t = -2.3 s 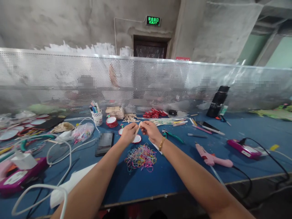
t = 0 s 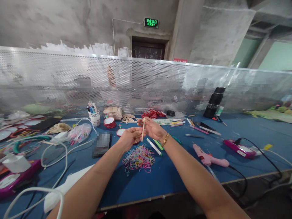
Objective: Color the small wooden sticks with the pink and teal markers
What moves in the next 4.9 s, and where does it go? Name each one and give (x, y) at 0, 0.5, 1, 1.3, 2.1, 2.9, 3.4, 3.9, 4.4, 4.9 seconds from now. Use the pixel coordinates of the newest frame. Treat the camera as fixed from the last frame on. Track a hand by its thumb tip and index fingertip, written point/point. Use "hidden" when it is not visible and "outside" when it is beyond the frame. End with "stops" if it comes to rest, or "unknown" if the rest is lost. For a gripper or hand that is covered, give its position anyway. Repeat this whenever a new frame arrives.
small wooden craft stick: (143, 130) (141, 130) (141, 128) (143, 129) (144, 127) (143, 128) (140, 124) (145, 127) (144, 125) (143, 128)
left hand: (142, 132)/(142, 130) (143, 130)/(142, 129) (143, 131)/(143, 133) (141, 136)/(144, 131) (146, 132)/(145, 134) (145, 134)/(144, 137) (141, 129)/(140, 132) (145, 131)/(144, 134) (145, 131)/(144, 135) unknown
right hand: (144, 120)/(145, 121) (145, 118)/(141, 123) (142, 121)/(141, 126) (148, 116)/(147, 121) (145, 117)/(143, 121) (157, 116)/(157, 121) (140, 125)/(138, 120) (147, 115)/(145, 122) (149, 114)/(147, 115) (148, 116)/(146, 119)

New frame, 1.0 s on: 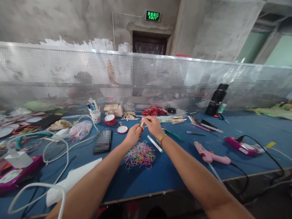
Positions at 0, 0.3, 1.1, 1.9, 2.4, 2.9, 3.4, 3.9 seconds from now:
right hand: (143, 118)/(141, 123) (149, 113)/(147, 118) (146, 114)/(144, 118) (157, 112)/(158, 118) (141, 122)/(139, 117) (148, 112)/(146, 118) (150, 111)/(147, 112) (149, 113)/(147, 116)

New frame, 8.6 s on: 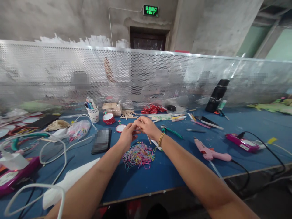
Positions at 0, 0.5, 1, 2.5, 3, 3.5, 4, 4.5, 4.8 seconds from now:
small wooden craft stick: (149, 138) (151, 131) (142, 123) (142, 123) (138, 128) (131, 123) (134, 124) stops
left hand: (138, 122)/(138, 126) (140, 122)/(142, 126) (148, 130)/(148, 133) (146, 127)/(149, 132) (141, 124)/(140, 124) (134, 119)/(134, 126) (138, 123)/(138, 125) stops
right hand: (133, 121)/(137, 124) (144, 110)/(142, 120) (144, 111)/(140, 113) (143, 110)/(139, 120) (145, 108)/(141, 114) (153, 110)/(157, 116) (163, 134)/(163, 127) (159, 129)/(162, 126) (159, 132)/(160, 130)

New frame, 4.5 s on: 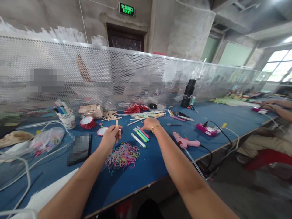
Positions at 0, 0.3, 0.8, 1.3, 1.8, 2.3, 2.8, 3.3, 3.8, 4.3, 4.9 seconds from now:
small wooden craft stick: (117, 127) (118, 127) (118, 131) (118, 131) (120, 132) (124, 135) (124, 135) (121, 138) stops
pink marker: (143, 132) (143, 132) (143, 133) (145, 129) (130, 117) (131, 122) (132, 120) (126, 127) stops
left hand: (121, 126)/(121, 128) (122, 127)/(122, 128) (123, 126)/(123, 128) (123, 126)/(123, 129) (125, 127)/(124, 129) (130, 130)/(128, 132) (127, 129)/(127, 131) (123, 127)/(121, 132) (123, 129)/(123, 133) stops
right hand: (142, 129)/(145, 126) (142, 132)/(144, 130) (143, 133)/(143, 129) (143, 129)/(145, 130) (125, 120)/(127, 113) (124, 122)/(128, 118) (125, 117)/(127, 118) (121, 127)/(122, 127) stops

